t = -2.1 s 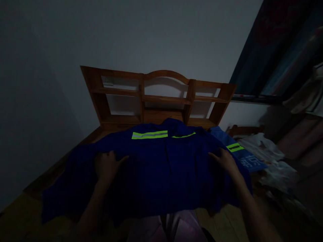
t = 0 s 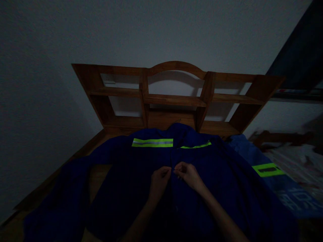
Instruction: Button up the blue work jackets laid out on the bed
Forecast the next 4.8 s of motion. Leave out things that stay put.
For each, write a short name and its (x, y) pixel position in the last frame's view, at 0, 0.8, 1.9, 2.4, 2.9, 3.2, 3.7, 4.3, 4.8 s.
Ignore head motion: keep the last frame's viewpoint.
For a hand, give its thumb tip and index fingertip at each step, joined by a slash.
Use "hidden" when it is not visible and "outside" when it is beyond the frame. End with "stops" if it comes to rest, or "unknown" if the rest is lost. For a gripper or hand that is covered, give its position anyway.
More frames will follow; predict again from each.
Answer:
blue work jacket with reflective stripes: (172, 182) (172, 184) (172, 190) (170, 187) (171, 187) (172, 186) (171, 184) (171, 180) (170, 180)
left hand: (171, 170)/(173, 171) (173, 171)/(172, 170) (172, 173)/(172, 170) (171, 171)/(170, 169) (173, 174)/(171, 170) (170, 171)/(169, 167) (169, 152)/(171, 149) (170, 148)/(170, 147) (170, 147)/(171, 146)
right hand: (175, 171)/(175, 170) (176, 172)/(174, 170) (175, 175)/(176, 171) (175, 174)/(174, 171) (175, 169)/(175, 169) (177, 165)/(175, 164) (177, 152)/(173, 147) (176, 148)/(173, 147) (175, 149)/(171, 148)

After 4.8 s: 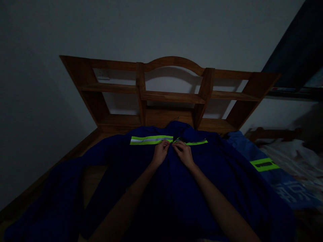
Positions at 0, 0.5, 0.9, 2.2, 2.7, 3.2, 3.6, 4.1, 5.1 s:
blue work jacket with reflective stripes: (171, 179) (171, 179) (171, 180) (170, 185) (170, 184) (169, 176) (168, 171) (169, 180) (171, 176)
left hand: (169, 145)/(171, 144) (172, 144)/(173, 145) (171, 146)/(170, 146) (137, 151)/(124, 144) (126, 141)/(125, 140) unknown
right hand: (175, 146)/(171, 145) (175, 146)/(175, 147) (173, 148)/(173, 147) (223, 153)/(230, 150) (243, 135)/(243, 133) unknown

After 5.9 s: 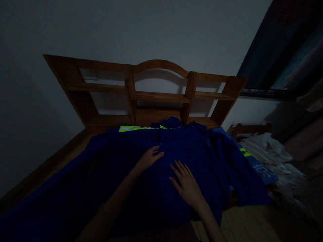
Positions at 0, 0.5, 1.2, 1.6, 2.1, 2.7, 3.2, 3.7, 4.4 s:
blue work jacket with reflective stripes: (160, 167) (163, 175) (163, 173) (163, 171) (162, 172) stops
left hand: (164, 154)/(161, 148) (167, 144)/(162, 150) (157, 140)/(156, 138) (156, 138)/(156, 135) (157, 137)/(156, 139) (161, 144)/(160, 141) (160, 143)/(162, 143) (160, 144)/(161, 143) (160, 143)/(158, 144)
right hand: (172, 179)/(172, 165) (182, 192)/(177, 188) (162, 140)/(163, 136) (162, 142)/(161, 141) (160, 148)/(158, 146) (165, 138)/(163, 139) (163, 141)/(163, 141) (163, 141)/(163, 141) (163, 144)/(162, 143)

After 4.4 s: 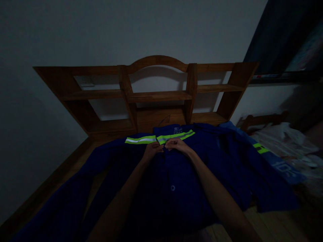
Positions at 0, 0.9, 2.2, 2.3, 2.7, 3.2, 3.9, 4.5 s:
left hand: (164, 146)/(161, 147) (165, 147)/(162, 148) (178, 162)/(178, 147) (178, 163)/(178, 150) (174, 154)/(170, 158) (170, 149)/(168, 156) (169, 166)/(167, 164) (170, 170)/(166, 167)
right hand: (167, 147)/(166, 146) (167, 145)/(166, 147) (196, 126)/(194, 126) (202, 120)/(197, 121) (181, 154)/(179, 152) (175, 168)/(174, 156) (177, 168)/(173, 159) (176, 168)/(173, 161)

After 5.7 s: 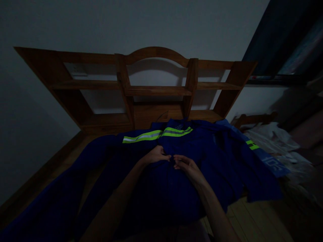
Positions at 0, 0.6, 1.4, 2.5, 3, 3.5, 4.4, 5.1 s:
blue work jacket with reflective stripes: (171, 173) (171, 173) (170, 172) (172, 177) (170, 182) (172, 187) (170, 187) (168, 182)
left hand: (171, 159)/(170, 158) (172, 156)/(172, 156) (173, 158)/(172, 153) (170, 154)/(167, 154) (173, 188)/(170, 183) (173, 191)/(169, 188) (175, 196)/(170, 190) (172, 195)/(166, 189)
right hand: (177, 162)/(174, 157) (177, 162)/(174, 158) (176, 163)/(174, 156) (179, 163)/(178, 157) (182, 168)/(177, 161) (184, 193)/(180, 191) (180, 195)/(177, 191) (176, 192)/(176, 190)

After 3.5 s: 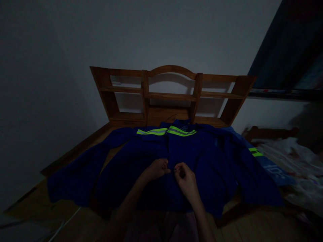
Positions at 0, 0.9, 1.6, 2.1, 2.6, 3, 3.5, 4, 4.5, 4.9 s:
blue work jacket with reflective stripes: (169, 167) (168, 166) (167, 162) (167, 161) (167, 159) (164, 162) (165, 163) (169, 148) (170, 153) (170, 150)
left hand: (170, 171)/(167, 169) (170, 171)/(167, 169) (168, 170)/(164, 167) (170, 168)/(167, 165) (169, 166)/(168, 166) (163, 156)/(163, 152) (131, 150)/(128, 152) (139, 125)/(139, 124) (173, 154)/(170, 150) (171, 149)/(168, 151)
right hand: (177, 171)/(175, 169) (174, 172)/(173, 169) (172, 170)/(172, 168) (173, 168)/(172, 165) (176, 164)/(174, 163) (211, 159)/(221, 155) (222, 151)/(226, 151) (208, 130)/(215, 126) (178, 154)/(175, 151) (179, 153)/(174, 150)

